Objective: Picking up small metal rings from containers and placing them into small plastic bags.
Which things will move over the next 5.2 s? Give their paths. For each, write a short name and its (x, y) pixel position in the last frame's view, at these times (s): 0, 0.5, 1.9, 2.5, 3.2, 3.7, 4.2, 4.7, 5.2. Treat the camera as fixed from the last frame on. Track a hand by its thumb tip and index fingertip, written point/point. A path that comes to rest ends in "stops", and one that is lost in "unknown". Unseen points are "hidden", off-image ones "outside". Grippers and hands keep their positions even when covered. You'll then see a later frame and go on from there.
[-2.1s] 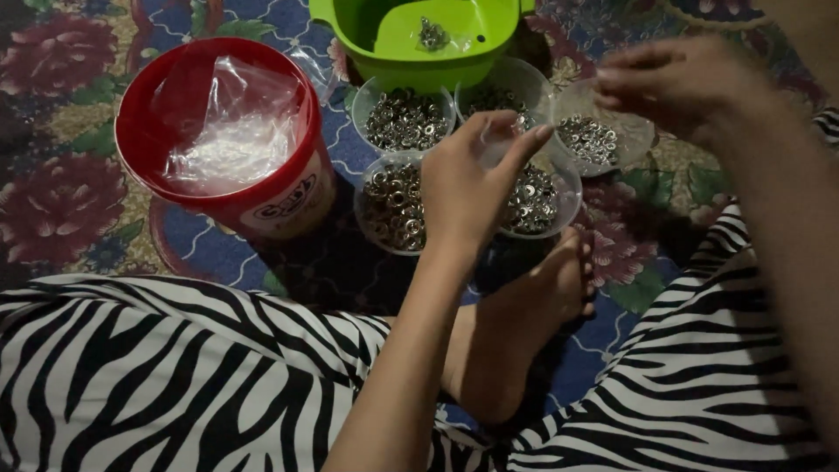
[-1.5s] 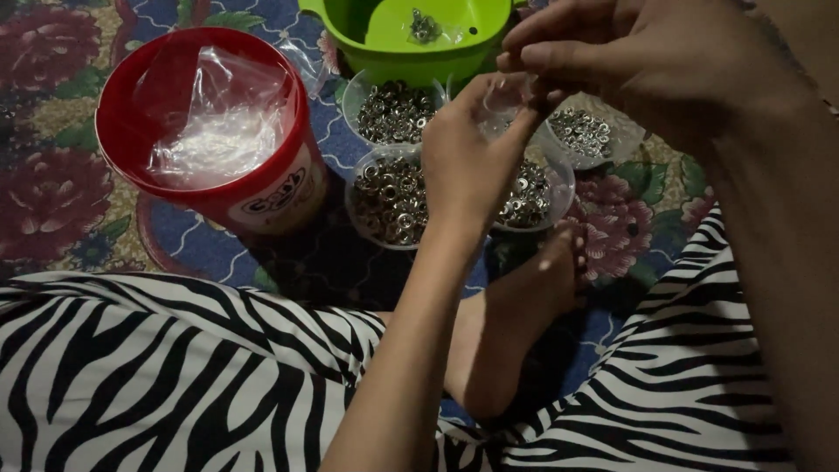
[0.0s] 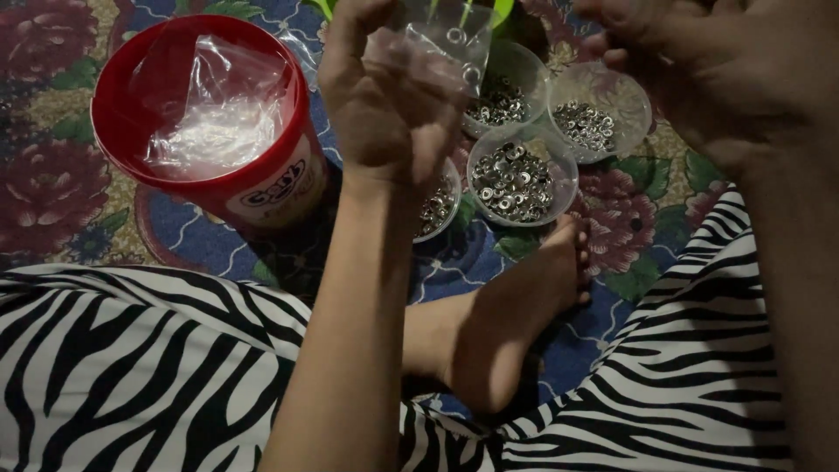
small clear plastic bag with metal rings: (433, 50) (515, 106) (468, 131) (457, 132) (434, 112) (417, 79) (413, 84) (438, 130) (409, 128)
left hand: outside (523, 112)/(531, 79) (511, 132)/(488, 124) (501, 130)/(472, 110) (464, 108)/(452, 83) (459, 64)/(432, 43) (461, 74)/(433, 61) (478, 122)/(456, 109) (447, 116)/(424, 106)
right hand: (608, 23)/outside (517, 75)/outside (517, 93)/(512, 78) (502, 127)/(493, 122) (458, 63)/(457, 41) unknown

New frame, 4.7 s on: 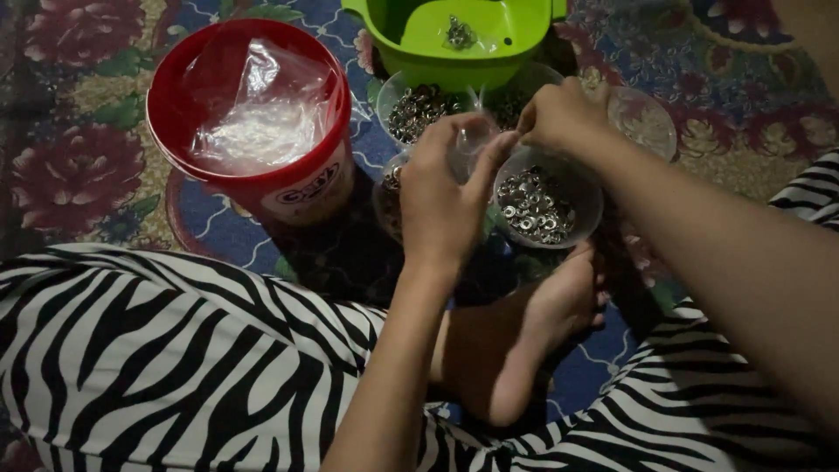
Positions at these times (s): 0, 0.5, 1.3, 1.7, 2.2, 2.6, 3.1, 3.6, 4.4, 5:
small clear plastic bag with metal rings: (472, 144) (443, 141) (392, 172) (402, 172) (404, 133) (403, 132) (380, 160) (367, 198) (381, 194) (382, 195)
small metal ring: hidden hidden hidden (434, 90) (410, 76) hidden hidden hidden hidden hidden
left hand: (513, 140)/(490, 126) (481, 132)/(459, 120) (420, 156)/(407, 146) (431, 158)/(418, 146) (438, 120)/(415, 112) (434, 128)/(415, 110) (424, 137)/(401, 134) (414, 178)/(383, 176) (423, 176)/(397, 170) (414, 179)/(396, 172)
right hand: (512, 145)/(518, 139) (466, 100)/(462, 98) (431, 143)/(414, 118) (435, 105)/(431, 89) (414, 97)/(402, 88) (406, 119)/(394, 101) (446, 79)/(428, 61) (422, 190)/(424, 171) (426, 153)/(428, 155) (433, 155)/(435, 134)

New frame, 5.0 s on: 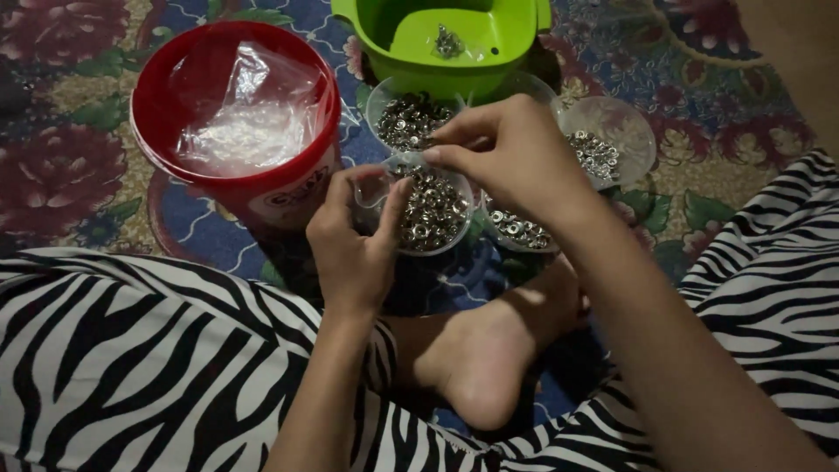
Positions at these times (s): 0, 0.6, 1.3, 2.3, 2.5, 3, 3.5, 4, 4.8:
small clear plastic bag with metal rings: (372, 199) (353, 198) (193, 224) (192, 226) (207, 224) (297, 225) (310, 227) (335, 198) (430, 156)
left hand: (405, 184)/(386, 176) (393, 178)/(368, 179) (202, 179)/(198, 187) (200, 183)/(202, 187) (224, 187)/(219, 189) (323, 192)/(314, 196) (335, 193)/(323, 196) (383, 167)/(342, 165) (472, 153)/(448, 129)
right hand: (424, 160)/(425, 140) (419, 166)/(408, 154) (365, 265)/(318, 234) (404, 298)/(418, 304) (428, 311)/(435, 297) (354, 294)/(346, 290) (357, 252)/(368, 216) (378, 163)/(397, 134) (460, 106)/(461, 85)

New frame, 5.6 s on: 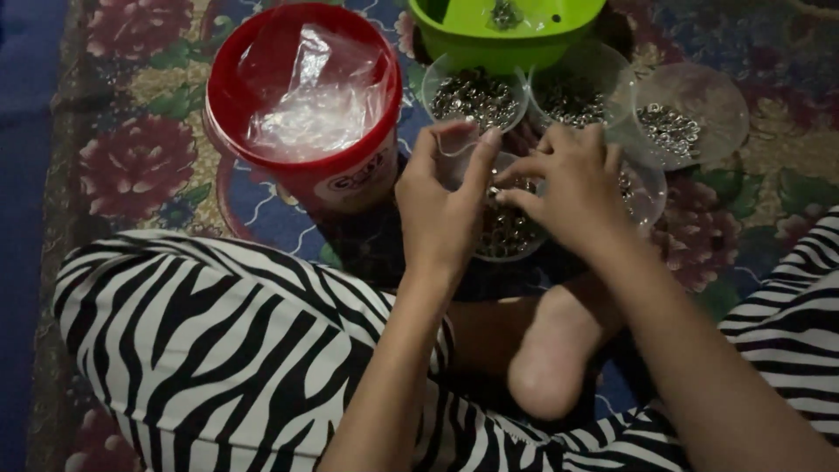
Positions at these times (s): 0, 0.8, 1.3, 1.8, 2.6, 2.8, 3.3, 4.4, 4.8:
small clear plastic bag with metal rings: (456, 151) (479, 172) (462, 166) (471, 181) (450, 172) (443, 171) stops
left hand: (503, 131)/(480, 128) (523, 161)/(493, 153) (507, 156)/(479, 142) (510, 168)/(482, 154) (478, 160)/(469, 143) (469, 157)/(460, 141) (461, 158)/(451, 144) stops
right hand: (506, 199)/(513, 183) (512, 206)/(520, 186) (512, 174)/(512, 159) (501, 192)/(503, 191) (511, 136)/(505, 136) (496, 196)/(496, 173) (497, 176)/(497, 170) (492, 205)/(491, 196) (496, 206)/(489, 196)

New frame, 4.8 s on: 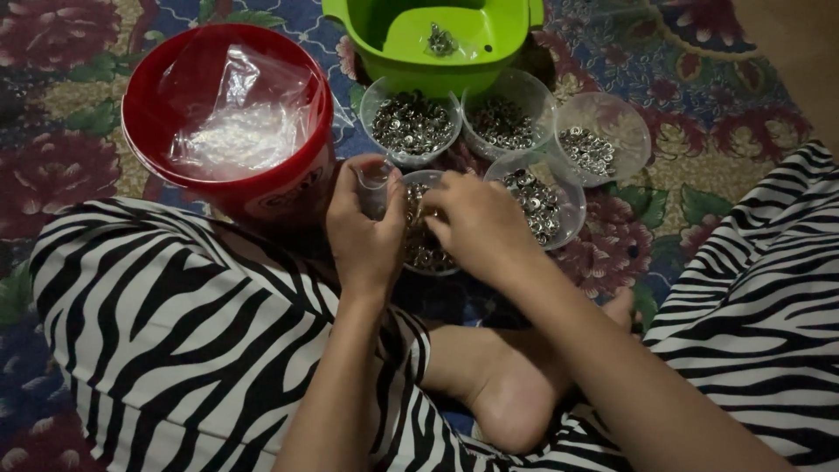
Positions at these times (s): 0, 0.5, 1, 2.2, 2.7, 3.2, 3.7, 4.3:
small clear plastic bag with metal rings: (374, 189) (377, 192) (389, 172) (445, 212) (509, 152) (506, 153) (485, 166) (532, 135)
small metal ring: hidden hidden hidden (523, 167) (540, 105) (532, 132) hidden hidden
left hand: (397, 178)/(389, 166) (405, 191)/(390, 168) (414, 168)/(399, 163) (475, 202)/(459, 191) (532, 160)/(514, 139) (531, 158)/(515, 140) (518, 166)/(500, 147) (550, 185)/(526, 109)
right hand: (434, 223)/(427, 213) (394, 170)/(389, 150) (407, 163)/(427, 108) (530, 161)/(529, 142) (542, 126)/(532, 112) (536, 135)/(516, 112) (553, 145)/(560, 123) (560, 117)/(552, 122)

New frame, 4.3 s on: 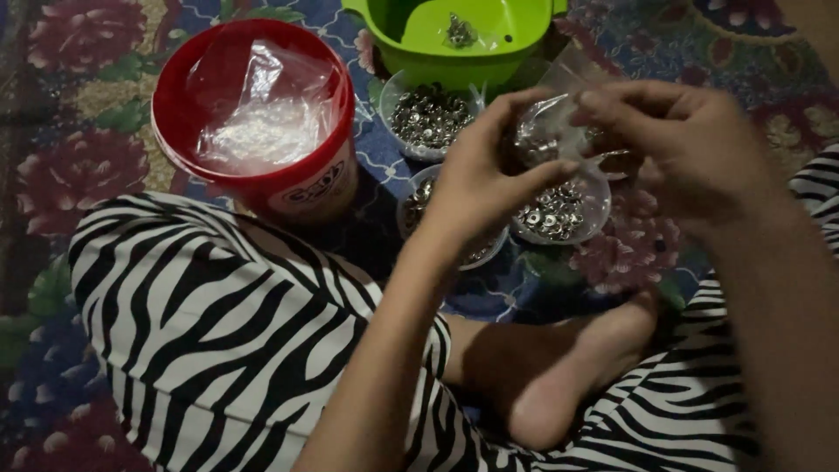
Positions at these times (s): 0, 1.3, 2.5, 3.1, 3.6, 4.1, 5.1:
small clear plastic bag with metal rings: (557, 121) (491, 178) (465, 30) stops
empty small clear plastic bag: hidden hidden hidden (186, 19) (459, 75) (534, 132) (540, 186)
left hand: (576, 172)/(550, 94) (505, 160)/(490, 80) (317, 80)/(303, 79) outside (431, 52)/(435, 40) (501, 118)/(504, 110) (517, 176)/(525, 127)
right hand: (586, 101)/(578, 107) (514, 165)/(513, 150) (508, 148)/(501, 134) (461, 104)/(441, 97) (480, 110)/(471, 109) (560, 142)/(561, 141) (558, 167)/(555, 158)

